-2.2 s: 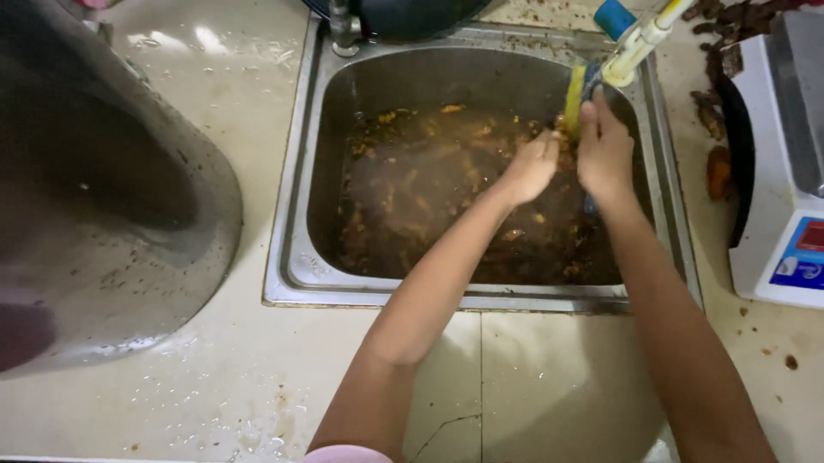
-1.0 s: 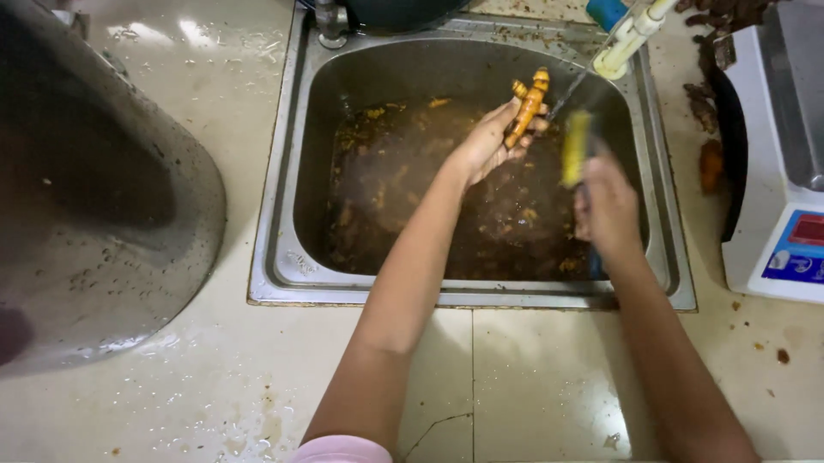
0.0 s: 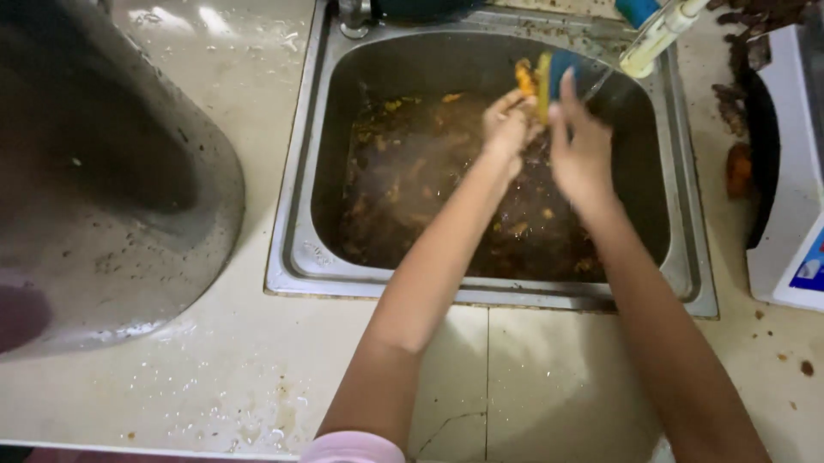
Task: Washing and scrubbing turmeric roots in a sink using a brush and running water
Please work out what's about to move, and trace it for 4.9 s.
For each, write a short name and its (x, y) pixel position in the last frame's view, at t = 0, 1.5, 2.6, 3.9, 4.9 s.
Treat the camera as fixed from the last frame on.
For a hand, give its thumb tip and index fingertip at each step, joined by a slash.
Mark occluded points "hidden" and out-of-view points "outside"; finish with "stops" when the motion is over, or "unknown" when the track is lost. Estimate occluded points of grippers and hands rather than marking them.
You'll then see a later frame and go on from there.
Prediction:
blue scrub brush with yellow bristles: (559, 96) (577, 100) (592, 95) (579, 110) (573, 108)
branched orange turmeric root: (527, 85) (564, 127) (520, 124) (538, 104) (529, 100)
left hand: (535, 102)/(530, 91) (540, 115)/(540, 107) (513, 113)/(514, 131) (537, 85)/(536, 114) (534, 93)/(523, 118)
right hand: (559, 115)/(571, 74) (587, 80)/(598, 133) (613, 77)/(561, 81) (618, 73)/(575, 110) (597, 78)/(563, 93)

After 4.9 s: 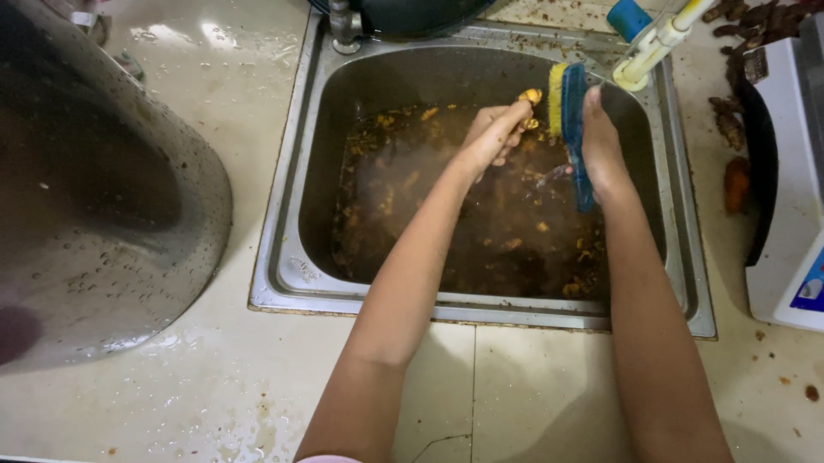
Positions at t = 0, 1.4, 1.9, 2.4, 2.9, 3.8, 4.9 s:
blue scrub brush with yellow bristles: (570, 118) (601, 106) (595, 106) (617, 106) (622, 105) (573, 94) (628, 113)
branched orange turmeric root: (527, 111) (545, 124) (548, 124) (557, 123) (549, 123) (537, 121) hidden
left hand: (531, 103)/(521, 129) (530, 117)/(544, 124) (545, 120)/(544, 116) (529, 117)/(534, 116) (540, 118)/(554, 128) (530, 104)/(532, 149) unknown
right hand: (594, 90)/(561, 103) (562, 115)/(585, 106) (554, 114)/(587, 110) (563, 109)/(593, 105) (586, 99)/(593, 108) (568, 97)/(586, 100) (681, 87)/(604, 106)

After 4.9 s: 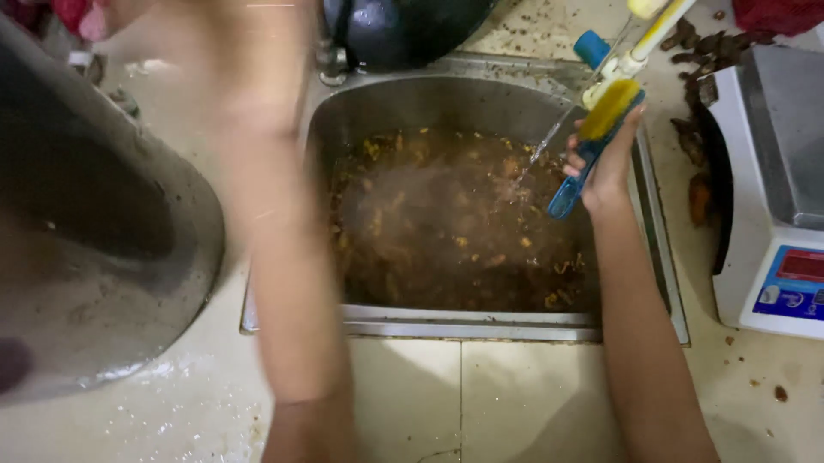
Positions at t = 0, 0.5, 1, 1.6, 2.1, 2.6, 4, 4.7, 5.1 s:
blue scrub brush with yellow bristles: (599, 132) (602, 133) (589, 134) (542, 132) (515, 137) (560, 121) (553, 204) (546, 150) (553, 154)
thick round turmeric root: hidden hidden hidden hidden hidden (522, 134) (538, 137) hidden hidden
right hand: (646, 107)/(576, 126) (648, 111)/(580, 127) (628, 106)/(569, 128) (513, 147)/(540, 108) (492, 150)/(524, 118) (556, 105)/(570, 78) (553, 201)/(563, 171) (542, 145)/(550, 123) (558, 153)/(559, 134)

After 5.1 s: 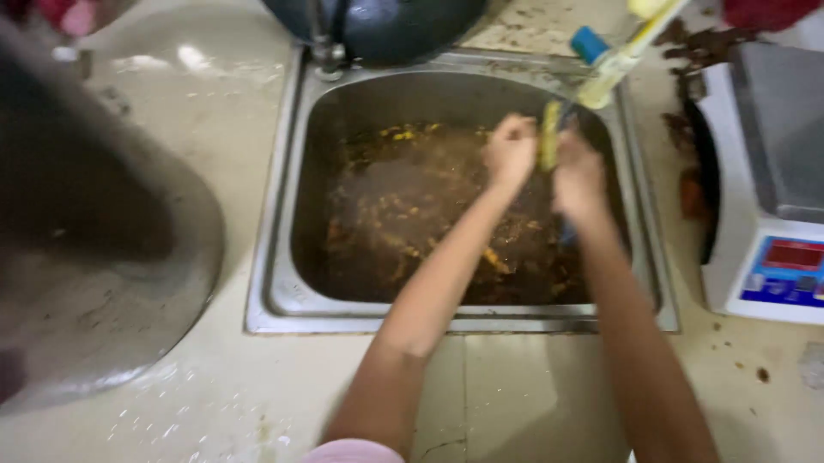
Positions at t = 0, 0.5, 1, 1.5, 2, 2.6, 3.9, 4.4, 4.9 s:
blue scrub brush with yellow bristles: (556, 148) (553, 186) (547, 142) (602, 129) (553, 142) (575, 133) (605, 126) (554, 160) (562, 129)
thick round turmeric root: hidden (526, 126) (525, 131) (550, 139) (530, 144) (530, 151) (543, 147) (532, 158) (544, 159)
left hand: (526, 124)/(529, 130) (530, 93)/(533, 112) (515, 110)/(517, 116) (526, 107)/(551, 116) (535, 118)/(532, 125) (517, 116)/(536, 140) (539, 101)/(568, 137) (535, 117)/(548, 129) (546, 126)/(556, 132)
right hand: (561, 148)/(562, 128) (555, 178)/(562, 152) (544, 140)/(553, 115) (602, 114)/(621, 98) (549, 140)/(559, 116) (568, 130)/(583, 107) (604, 115)/(619, 87) (552, 161)/(567, 129) (550, 131)/(569, 100)

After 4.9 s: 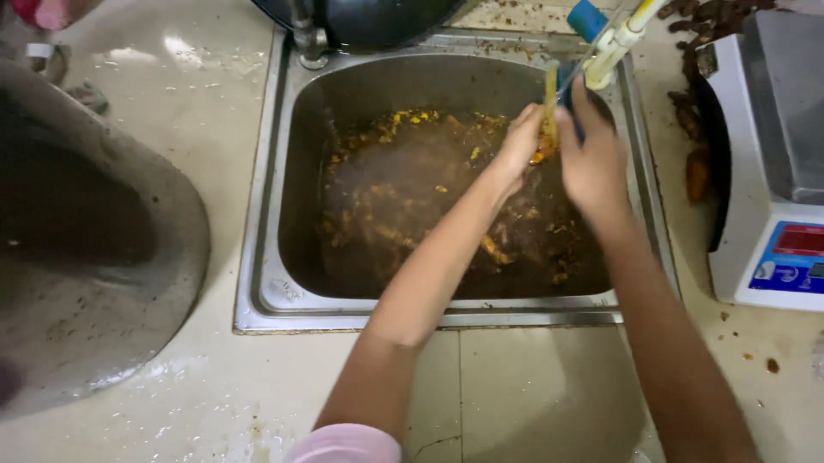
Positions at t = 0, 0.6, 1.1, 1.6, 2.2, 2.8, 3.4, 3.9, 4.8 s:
blue scrub brush with yellow bristles: (563, 113) (590, 66) (527, 161) (572, 119) (546, 125) (589, 136) (551, 131) (557, 156) (576, 157)
thick round turmeric root: (543, 144) (536, 120) (511, 116) (531, 117) (522, 123) (542, 123) (514, 115) (529, 123) (538, 114)
left hand: (544, 109)/(555, 115) (541, 87)/(551, 96) (512, 100)/(526, 112) (516, 88)/(549, 104) (511, 92)/(535, 113) (527, 93)/(554, 111) (494, 86)/(518, 95) (525, 92)/(536, 101) (553, 136)/(556, 90)
right hand: (549, 115)/(570, 80) (565, 82)/(584, 9) (531, 150)/(544, 103) (570, 123)/(586, 86) (535, 137)/(555, 97) (592, 125)/(601, 112) (544, 143)/(558, 101) (548, 166)/(556, 129) (575, 166)/(582, 128)

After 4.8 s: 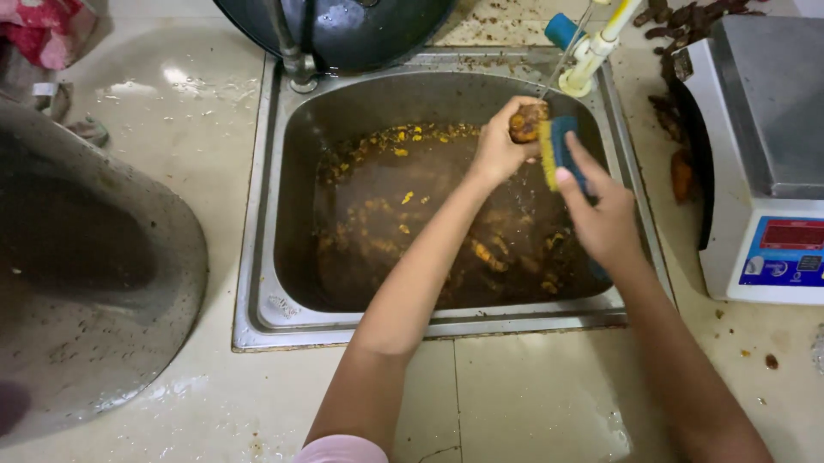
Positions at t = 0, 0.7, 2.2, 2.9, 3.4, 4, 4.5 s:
blue scrub brush with yellow bristles: (564, 163) (546, 121) (576, 144) (579, 141) (525, 137) (525, 150) (532, 133)
thick round turmeric root: (528, 123) (535, 157) (519, 121) (524, 116) (515, 124) (505, 132) (508, 142)
left hand: (544, 144)/(543, 99) (533, 162)/(546, 134) (533, 137)/(521, 104) (543, 137)/(538, 93) (487, 105)/(503, 128) (505, 110)/(509, 132) (497, 103)/(517, 145)
right hand: (564, 172)/(569, 135) (538, 122)/(549, 95) (564, 147)/(588, 115) (568, 143)/(591, 110) (523, 134)/(527, 114) (529, 145)/(529, 125) (528, 135)/(551, 98)

